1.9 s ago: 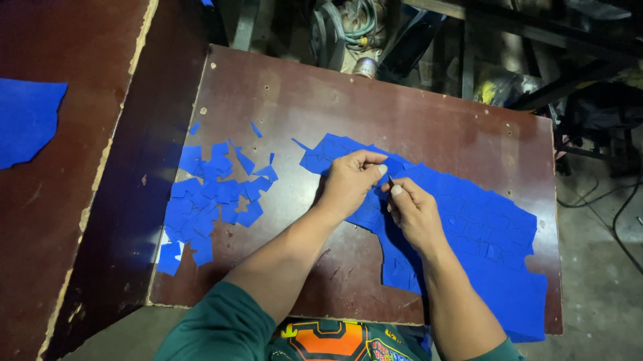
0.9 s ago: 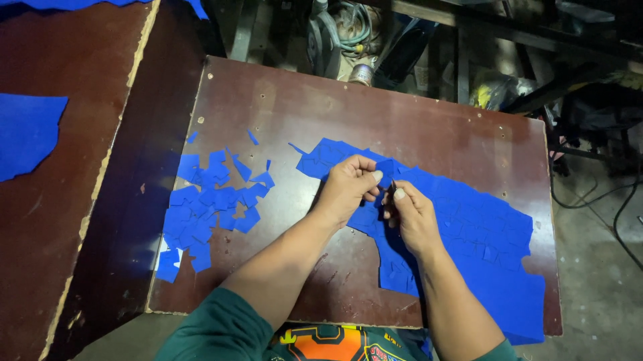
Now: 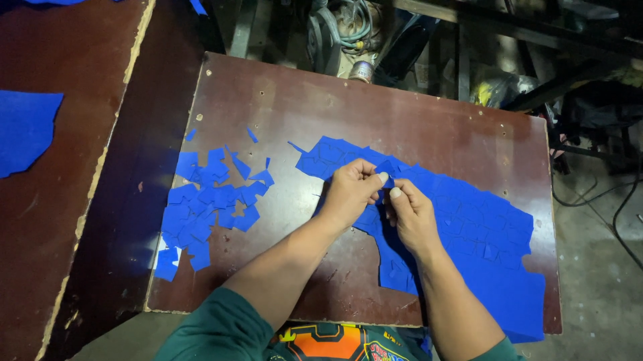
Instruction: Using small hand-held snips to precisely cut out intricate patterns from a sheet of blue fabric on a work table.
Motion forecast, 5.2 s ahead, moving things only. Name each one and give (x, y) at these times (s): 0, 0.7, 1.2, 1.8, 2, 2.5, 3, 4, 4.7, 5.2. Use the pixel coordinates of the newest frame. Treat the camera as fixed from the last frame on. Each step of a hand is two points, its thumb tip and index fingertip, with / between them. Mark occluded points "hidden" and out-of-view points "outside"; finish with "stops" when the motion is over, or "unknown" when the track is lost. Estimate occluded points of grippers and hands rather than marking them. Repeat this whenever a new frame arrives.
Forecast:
small red-handled snips: (391, 191) (392, 187) (391, 189) (405, 188) (407, 187) (405, 189) (390, 187) stops
left hand: (383, 177)/(381, 178) (383, 179)/(382, 182) (383, 178)/(382, 182) (385, 181)/(387, 176) (379, 175)/(382, 170) (373, 171)/(372, 167) (377, 174)/(379, 169) (381, 177)/(382, 174) (385, 180)/(386, 178) (383, 180)/(386, 180)
right hand: (395, 187)/(382, 193) (394, 186)/(383, 193) (395, 189)/(384, 194) (390, 190)/(390, 190) (395, 187)/(391, 184) (400, 189)/(392, 182) (396, 189)/(381, 187) stops

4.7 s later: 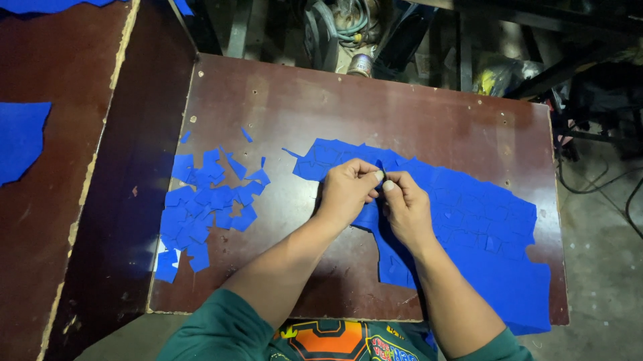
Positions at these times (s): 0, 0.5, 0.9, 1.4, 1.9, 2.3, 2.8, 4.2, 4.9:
blue fabric sheet with pre-cut patterns: (449, 220) (449, 220) (449, 220) (449, 220) (449, 220) (449, 220) (449, 220) (474, 230) (459, 206)
small red-handled snips: (386, 182) (385, 182) (390, 179) (409, 181) (399, 192) (398, 191) (398, 184) (416, 200) (412, 178)
left hand: (380, 176)/(382, 173) (378, 176)/(381, 175) (380, 177)/(383, 175) (377, 175)/(383, 164) (374, 173)/(376, 169) (370, 168)/(370, 170) (231, 182)/(233, 178) (337, 200)/(323, 193) (318, 201)/(313, 196)
right hand: (390, 183)/(381, 183) (391, 183)/(380, 183) (397, 179)/(386, 182) (387, 185)/(394, 172) (403, 180)/(391, 166) (406, 175)/(393, 165) (405, 174)/(393, 164) (413, 203)/(418, 192) (407, 185)/(406, 169)

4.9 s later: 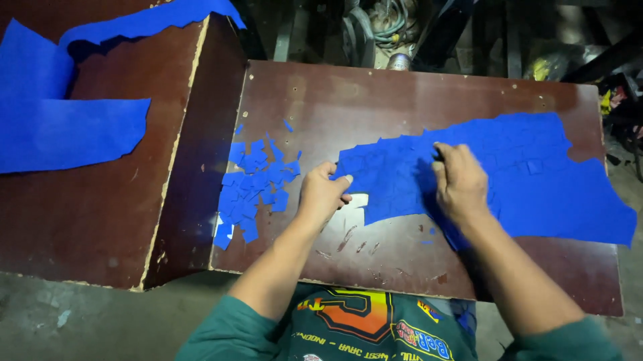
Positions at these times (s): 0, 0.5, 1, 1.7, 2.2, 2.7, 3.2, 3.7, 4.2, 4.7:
blue fabric sheet with pre-cut patterns: (484, 180) (483, 172) (482, 152) (484, 147) (483, 148) (482, 147) (478, 145) (475, 142) (473, 143) (481, 199)
small red-handled snips: (438, 156) (374, 192) (381, 214) (375, 192) (375, 193) (374, 190) (374, 189) (373, 190) (398, 188) (423, 185)
left hand: (349, 180)/(346, 176) (363, 174)/(360, 176) (367, 174)/(365, 176) (365, 175)/(362, 176) (365, 175)/(363, 177) (366, 179)/(365, 180) (369, 181)/(367, 182) (368, 183)/(366, 184) (357, 190)/(360, 189) (353, 170)/(355, 170)
right hand: (433, 163)/(433, 149) (384, 189)/(373, 190) (378, 197)/(365, 200) (375, 193)/(365, 197) (375, 193)/(366, 198) (374, 192)/(367, 199) (373, 189)/(368, 203) (373, 192)/(369, 203) (415, 167)/(411, 162) (421, 191)/(414, 189)

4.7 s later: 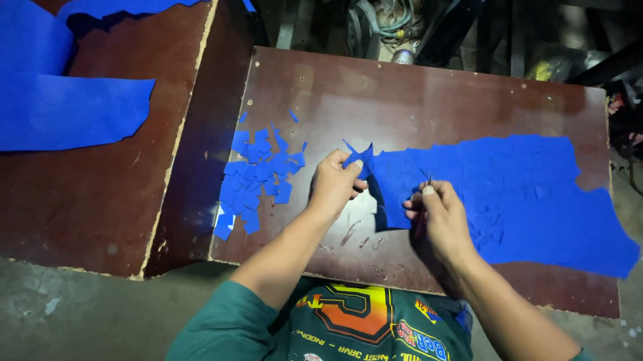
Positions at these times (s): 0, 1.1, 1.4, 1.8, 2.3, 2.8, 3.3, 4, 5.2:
blue fabric sheet with pre-cut patterns: (489, 199) (463, 236) (457, 230) (453, 227) (449, 228) (449, 229) (450, 228) stops
small red-handled snips: (428, 183) (405, 170) (398, 166) (397, 170) (399, 174) (397, 170) (393, 166) stops
left hand: (359, 165)/(360, 165) (376, 146)/(376, 144) (376, 147)/(375, 145) (373, 145)/(373, 146) (377, 147)/(377, 152) (375, 148)/(377, 155) (373, 150)/(376, 158) (376, 156)/(374, 166) (380, 154)/(376, 165)
right hand: (426, 189)/(419, 187) (419, 164)/(417, 161) (397, 158)/(387, 168) (391, 158)/(385, 172) (393, 160)/(384, 168) (390, 157)/(384, 174) (393, 163)/(385, 172) stops

